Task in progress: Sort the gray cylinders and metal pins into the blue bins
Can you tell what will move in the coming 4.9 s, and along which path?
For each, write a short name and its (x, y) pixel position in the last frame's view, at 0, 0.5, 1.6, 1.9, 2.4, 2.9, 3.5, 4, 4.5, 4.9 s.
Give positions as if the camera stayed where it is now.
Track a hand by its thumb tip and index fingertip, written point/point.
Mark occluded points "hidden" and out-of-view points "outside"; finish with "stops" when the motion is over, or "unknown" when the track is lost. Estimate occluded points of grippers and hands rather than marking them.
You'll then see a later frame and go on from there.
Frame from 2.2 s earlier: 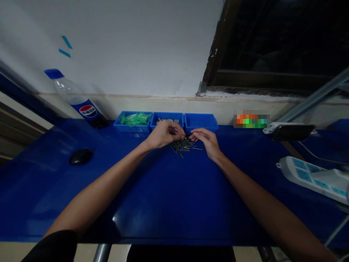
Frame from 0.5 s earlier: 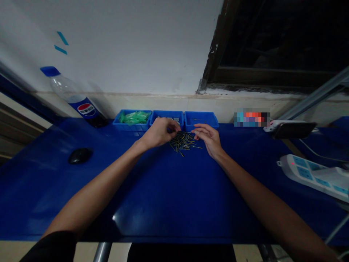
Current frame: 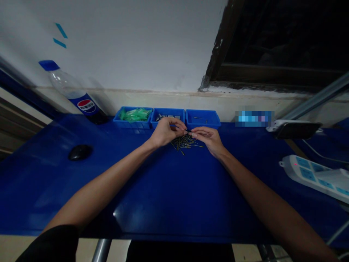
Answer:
thin metal pin: hidden hidden (179, 128) (185, 131) (187, 133) hidden hidden hidden hidden hidden
left hand: (188, 134)/(186, 131) (174, 135)/(179, 133) (179, 128)/(180, 127) (184, 131)/(184, 128) (186, 134)/(185, 131) (166, 140)/(174, 140) (165, 138)/(173, 140) (182, 134)/(186, 128) (171, 138)/(176, 136) (168, 138)/(175, 140)
right hand: (192, 135)/(192, 132) (196, 131)/(197, 120) (193, 134)/(191, 129) (191, 138)/(189, 133) (193, 136)/(192, 132) (197, 131)/(198, 120) (198, 130)/(197, 122) (192, 136)/(190, 130) (202, 128)/(199, 121) (201, 129)/(198, 122)

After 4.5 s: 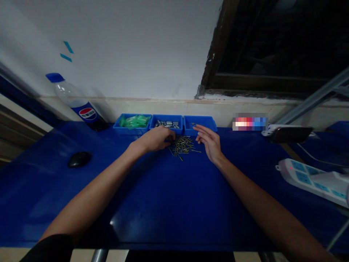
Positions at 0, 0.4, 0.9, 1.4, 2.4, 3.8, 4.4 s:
thin metal pin: hidden hidden (180, 135) (184, 137) (187, 136) hidden hidden
left hand: (169, 143)/(174, 142) (166, 144)/(173, 146) (176, 137)/(183, 134) (181, 139)/(184, 136) (182, 140)/(181, 138) (182, 138)/(184, 133) (169, 140)/(174, 138)
right hand: (199, 134)/(196, 127) (198, 135)/(195, 127) (197, 135)/(194, 131) (195, 137)/(191, 133) (194, 137)/(192, 133) (191, 141)/(187, 135) (198, 134)/(196, 125)

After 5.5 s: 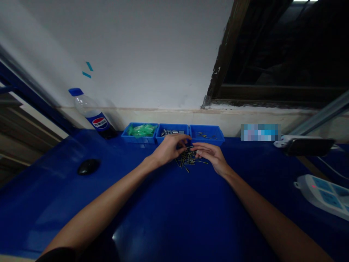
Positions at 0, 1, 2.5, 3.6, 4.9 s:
left hand: (185, 148)/(192, 141) (168, 147)/(174, 149) (185, 150)/(190, 145) (158, 155)/(166, 156) (176, 149)/(183, 149)
right hand: (197, 152)/(193, 145) (205, 145)/(203, 135) (200, 150)/(196, 147) (205, 146)/(201, 140) (203, 146)/(201, 135)

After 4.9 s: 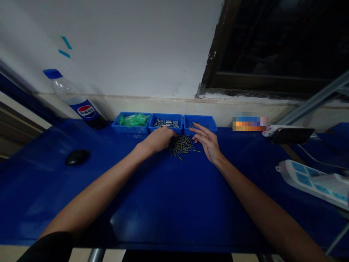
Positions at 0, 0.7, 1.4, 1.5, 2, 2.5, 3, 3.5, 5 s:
left hand: (169, 139)/(176, 139) (166, 137)/(171, 137) (181, 137)/(184, 135) (181, 138)/(184, 134) (169, 140)/(175, 141) (170, 136)/(179, 134) (180, 136)/(186, 130) (175, 139)/(180, 135) (182, 138)/(182, 140)
right hand: (196, 136)/(194, 125) (197, 136)/(193, 129) (190, 140)/(188, 135) (191, 139)/(189, 135) (196, 136)/(193, 126) (196, 136)/(193, 129) (190, 140)/(187, 134) (196, 135)/(194, 129) (187, 142)/(186, 137)

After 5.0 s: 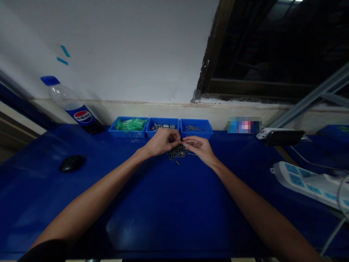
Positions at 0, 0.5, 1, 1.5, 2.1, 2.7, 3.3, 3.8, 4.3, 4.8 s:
thin metal pin: hidden hidden hidden hidden hidden (173, 137) (181, 140) (182, 142) hidden hidden
left hand: (179, 142)/(179, 143) (168, 145)/(171, 144) (173, 140)/(180, 138) (179, 143)/(184, 138) (165, 146)/(171, 146) (170, 140)/(174, 141) (177, 141)/(180, 141) (177, 143)/(180, 142) (172, 142)/(175, 140) (167, 145)/(172, 145)
right hand: (184, 146)/(183, 140) (191, 139)/(189, 137) (189, 140)/(187, 137) (185, 145)/(184, 141) (192, 138)/(191, 129) (192, 139)/(189, 134) (185, 145)/(183, 140) (185, 146)/(183, 142) (189, 139)/(188, 132) (190, 139)/(189, 131)

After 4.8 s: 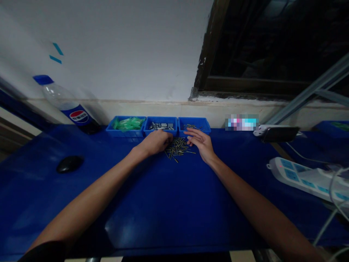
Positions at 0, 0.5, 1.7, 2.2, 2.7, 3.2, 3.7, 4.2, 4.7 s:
left hand: (166, 143)/(170, 144) (174, 139)/(179, 135) (166, 145)/(173, 143) (172, 140)/(179, 133) (176, 142)/(181, 134) (168, 144)/(172, 143) (167, 142)/(171, 143) (174, 138)/(177, 134) (176, 138)/(177, 134)
right hand: (188, 137)/(187, 129) (184, 141)/(183, 135) (191, 137)/(188, 130) (187, 139)/(184, 134) (183, 143)/(182, 140) (191, 137)/(189, 128) (191, 137)/(188, 130) (188, 139)/(184, 135) (184, 144)/(183, 140)

